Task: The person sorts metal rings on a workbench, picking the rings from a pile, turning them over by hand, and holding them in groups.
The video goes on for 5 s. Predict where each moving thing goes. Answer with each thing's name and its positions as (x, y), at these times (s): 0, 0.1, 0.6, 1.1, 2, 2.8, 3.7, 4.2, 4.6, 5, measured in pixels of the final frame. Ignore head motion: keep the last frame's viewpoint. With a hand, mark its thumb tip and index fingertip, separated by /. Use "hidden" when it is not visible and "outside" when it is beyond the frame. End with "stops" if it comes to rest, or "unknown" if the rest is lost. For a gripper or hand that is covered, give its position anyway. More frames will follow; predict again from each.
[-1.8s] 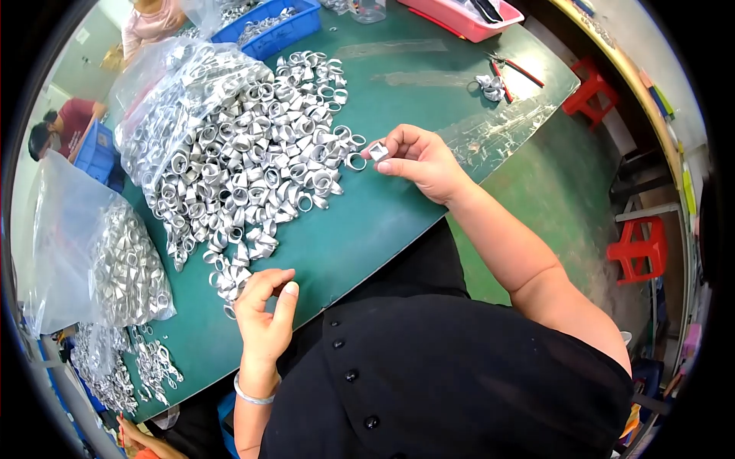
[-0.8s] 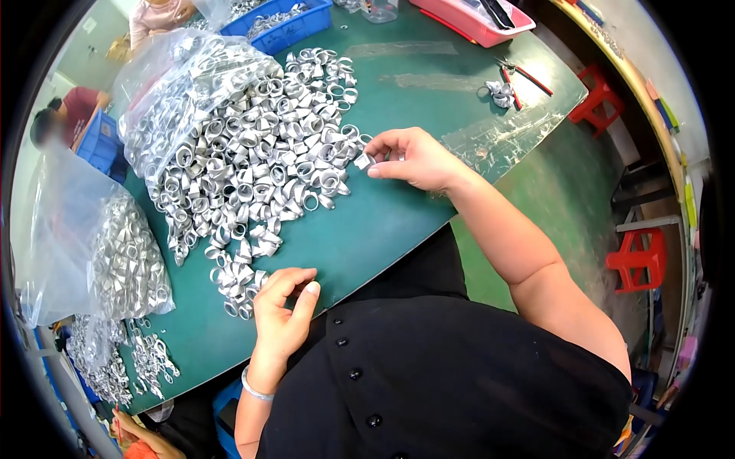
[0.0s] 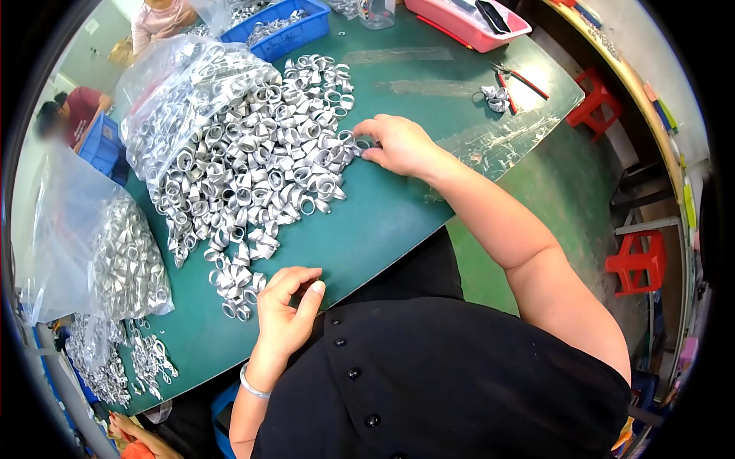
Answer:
bunch of silver rings: hidden hidden hidden hidden (402, 158) (318, 270) stops
silver metal ring: (363, 145) (360, 148) (375, 132) hidden hidden hidden hidden hidden hidden hidden
silver metal ring: (346, 137) (346, 137) (346, 137) (347, 135) (372, 127) hidden hidden hidden hidden hidden
silver metal ring: hidden hidden hidden hidden (348, 136) (348, 138) (370, 143) hidden hidden hidden
silver metal ring: hidden hidden hidden hidden hidden hidden hidden (346, 157) (362, 143) (387, 134)
right hand: (367, 154)/(360, 138) (371, 155)/(365, 142) (382, 134)/(376, 131) (360, 146)/(340, 129) (381, 137)/(361, 137) (355, 142)/(352, 136) (378, 148)/(374, 141) (354, 157)/(356, 149) (365, 140)/(365, 145) (387, 128)/(374, 136)

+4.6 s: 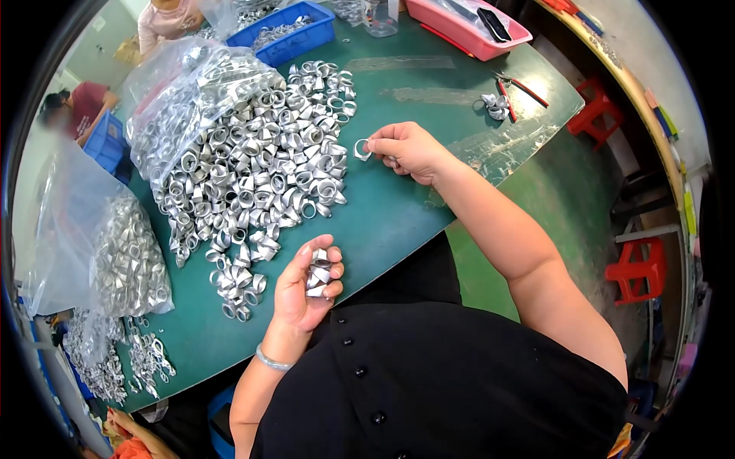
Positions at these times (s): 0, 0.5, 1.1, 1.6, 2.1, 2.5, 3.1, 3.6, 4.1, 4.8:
silver metal ring: (363, 149) (388, 140) hidden hidden hidden hidden hidden hidden hidden hidden
silver metal ring: hidden (351, 157) (349, 157) (354, 154) (381, 135) (387, 129) (372, 165) hidden hidden hidden
right hand: (366, 146)/(367, 151) (387, 135)/(375, 142) (362, 161)/(365, 154) (357, 148)/(358, 144) (382, 135)/(370, 135) (393, 139)/(371, 121) (367, 185)/(346, 125) (316, 259)/(294, 241) (361, 167)/(346, 152) (331, 165)/(340, 160)

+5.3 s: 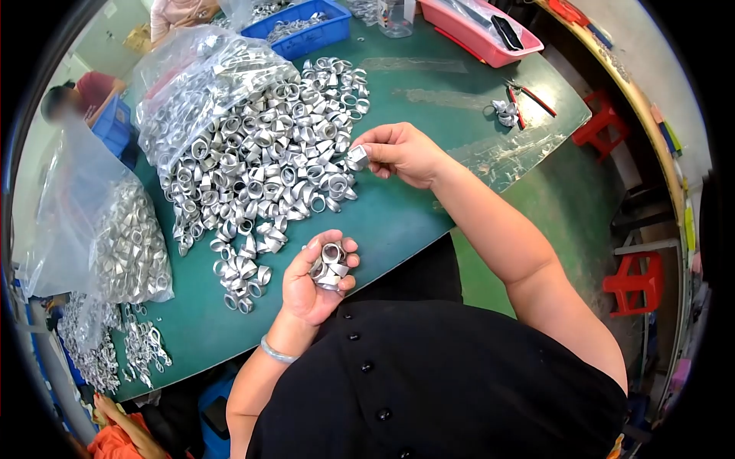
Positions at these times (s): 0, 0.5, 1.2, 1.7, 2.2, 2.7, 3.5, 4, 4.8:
bunch of silver rings: (330, 265) (330, 266) (330, 267) (329, 267) (329, 267) (330, 267) (333, 264) (300, 273) hidden
silver metal ring: hidden (349, 162) (379, 146) hidden hidden hidden hidden hidden hidden
silver metal ring: hidden hidden hidden hidden (345, 174) (364, 166) (362, 180) hidden hidden
right hand: (363, 147)/(354, 147) (352, 164)/(359, 155) (376, 142)/(364, 147) (354, 189)/(355, 178) (355, 177)/(357, 174) (368, 159)/(365, 169) (375, 156)/(353, 167) (290, 270)/(274, 255) (356, 165)/(352, 153)

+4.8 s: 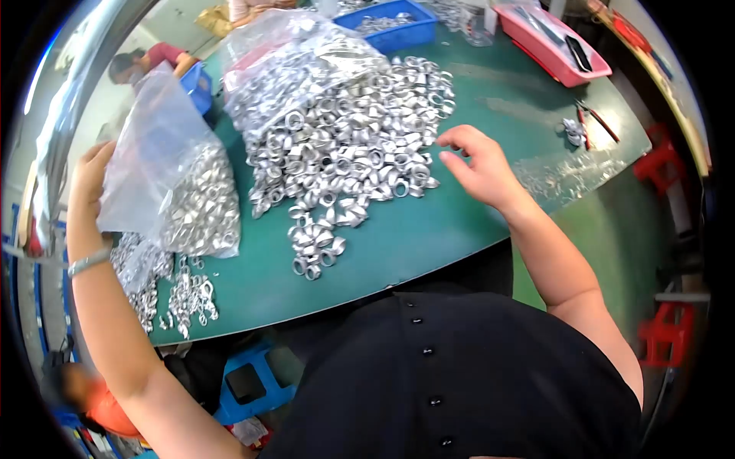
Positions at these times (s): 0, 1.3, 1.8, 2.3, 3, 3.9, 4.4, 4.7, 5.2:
silver metal ring: hidden hidden (430, 181) (450, 169) hidden hidden hidden hidden hidden
silver metal ring: hidden hidden hidden (433, 181) (433, 184) (454, 181) hidden hidden hidden
silver metal ring: hidden hidden hidden (417, 190) (417, 190) (417, 190) (419, 188) (430, 183) (444, 174)
left hand: (110, 143)/(111, 144) (404, 241)/(405, 234) stops
right hand: (445, 157)/(442, 146) (469, 179)/(453, 148) (440, 186)/(441, 172) (459, 165)/(454, 169) (429, 199)/(435, 176) (455, 177)/(442, 170) (417, 183)/(424, 186) (433, 174)/(435, 185) (447, 168)/(440, 179)

